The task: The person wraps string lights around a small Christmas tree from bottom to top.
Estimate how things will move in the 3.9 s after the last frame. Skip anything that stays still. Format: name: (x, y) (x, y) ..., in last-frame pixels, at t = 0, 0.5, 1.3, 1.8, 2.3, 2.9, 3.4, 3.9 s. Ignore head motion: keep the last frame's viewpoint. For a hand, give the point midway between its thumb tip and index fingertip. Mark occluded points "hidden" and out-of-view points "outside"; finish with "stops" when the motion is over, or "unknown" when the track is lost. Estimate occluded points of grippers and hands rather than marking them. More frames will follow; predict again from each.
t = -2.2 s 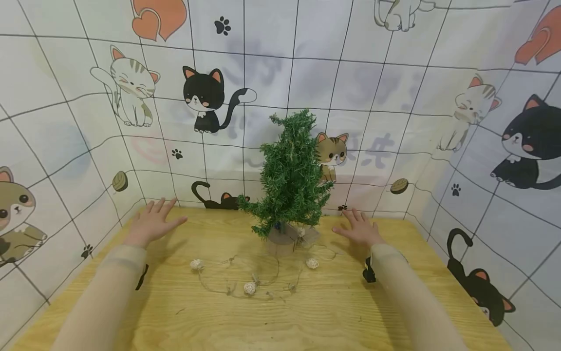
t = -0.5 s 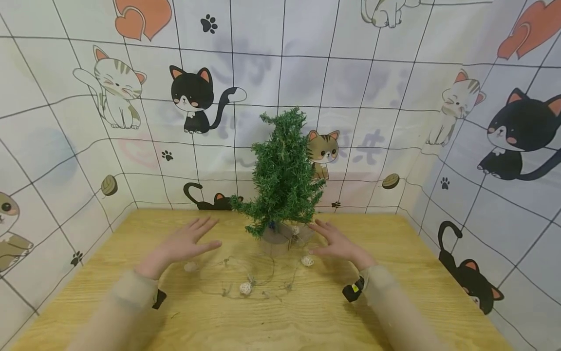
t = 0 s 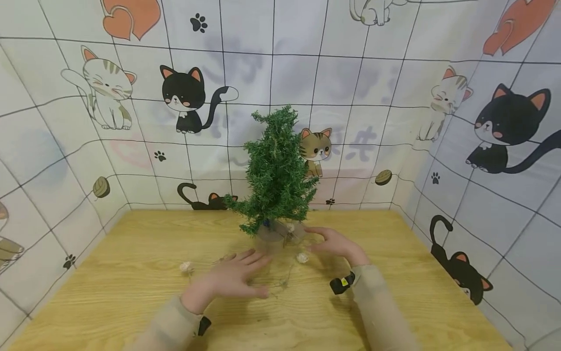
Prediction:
string lights with white woven balls: (279, 283) (279, 283) (266, 280) (258, 272) (259, 267) (251, 256) (236, 243) (217, 232)
left hand: (274, 274) (276, 303) (261, 289) (249, 267) (247, 257) (224, 237) (190, 221) (158, 208)
right hand: (309, 238) (307, 237) (307, 247) (310, 246) (281, 257) (290, 257) (300, 252) (298, 242)

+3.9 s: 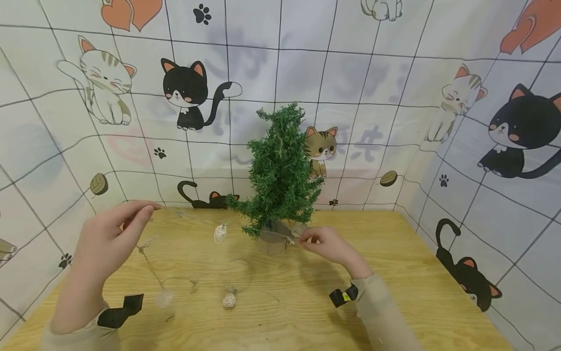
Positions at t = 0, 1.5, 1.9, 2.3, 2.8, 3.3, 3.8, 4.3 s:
string lights with white woven balls: (219, 234) (175, 229) (174, 232) (178, 230) (182, 230) (185, 234) (183, 234) (179, 235)
left hand: (158, 209) (120, 196) (128, 197) (130, 197) (134, 196) (140, 198) (134, 200) (125, 199)
right hand: (302, 245) (249, 228) (238, 236) (236, 238) (227, 257) (166, 289) (151, 311) (188, 296)

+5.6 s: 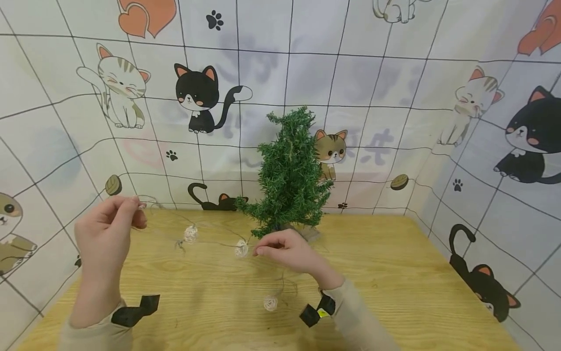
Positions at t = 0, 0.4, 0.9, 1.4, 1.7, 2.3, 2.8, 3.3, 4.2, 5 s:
string lights with white woven balls: (197, 237) (194, 234) (208, 206) (237, 155) (255, 125) (272, 98) (285, 97) (288, 97) (302, 102) (315, 116)
left hand: (143, 203) (133, 197) (138, 178) (161, 142) (184, 122) (209, 112) (223, 109) (230, 106) (250, 121) (255, 136)
right hand: (259, 252) (271, 244) (294, 213) (324, 164) (340, 137) (352, 92) (359, 94) (354, 95) (368, 88) (358, 110)

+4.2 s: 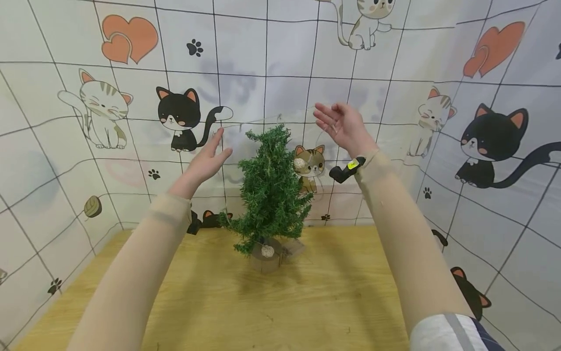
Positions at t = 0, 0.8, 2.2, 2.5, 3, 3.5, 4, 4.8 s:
string lights with white woven balls: (279, 119) (291, 132) (304, 160) (307, 163) (313, 164) (312, 174) (338, 191) (333, 221)
left hand: (230, 138) (236, 152) (241, 186) (244, 187) (246, 203) (240, 175) (284, 190) (336, 242)
right hand: (338, 106) (330, 125) (363, 158) (371, 165) (379, 165) (390, 166) (380, 172) (346, 208)

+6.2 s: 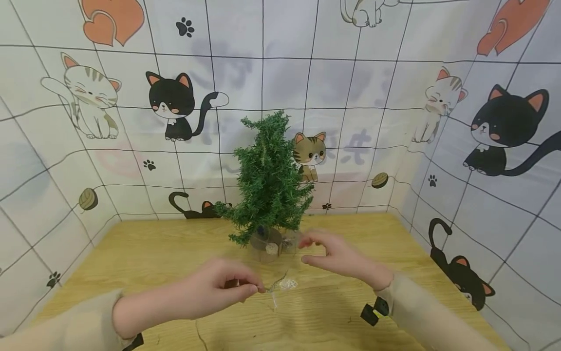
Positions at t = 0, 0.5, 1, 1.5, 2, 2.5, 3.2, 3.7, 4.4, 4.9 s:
string lights with white woven balls: (282, 281) (274, 271) (305, 249) (308, 209) (283, 212) (259, 212) (226, 206) (218, 211) (225, 224) (184, 215)
left hand: (265, 292) (249, 288) (280, 277) (279, 244) (234, 241) (195, 222) (152, 194) (163, 192) (176, 200) (167, 188)
right hand: (302, 260) (298, 259) (326, 222) (331, 181) (319, 184) (299, 190) (289, 194) (215, 236) (138, 287) (189, 263)

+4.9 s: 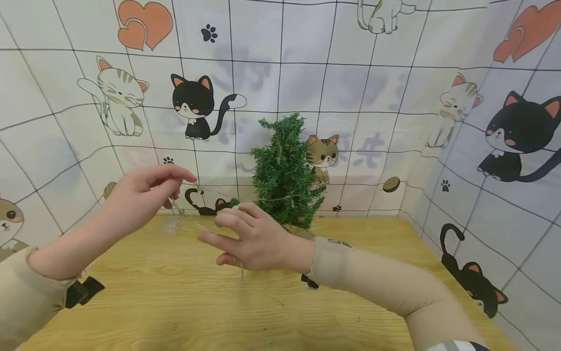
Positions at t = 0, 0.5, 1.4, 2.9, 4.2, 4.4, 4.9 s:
string lights with white woven balls: (206, 207) (236, 202) (243, 160) (239, 174) (243, 173) stops
left hand: (192, 181) (197, 174) (217, 110) (222, 135) (233, 140) (239, 144) (239, 140)
right hand: (210, 251) (264, 173) (298, 106) (282, 86) (289, 87) (295, 87) (297, 80)

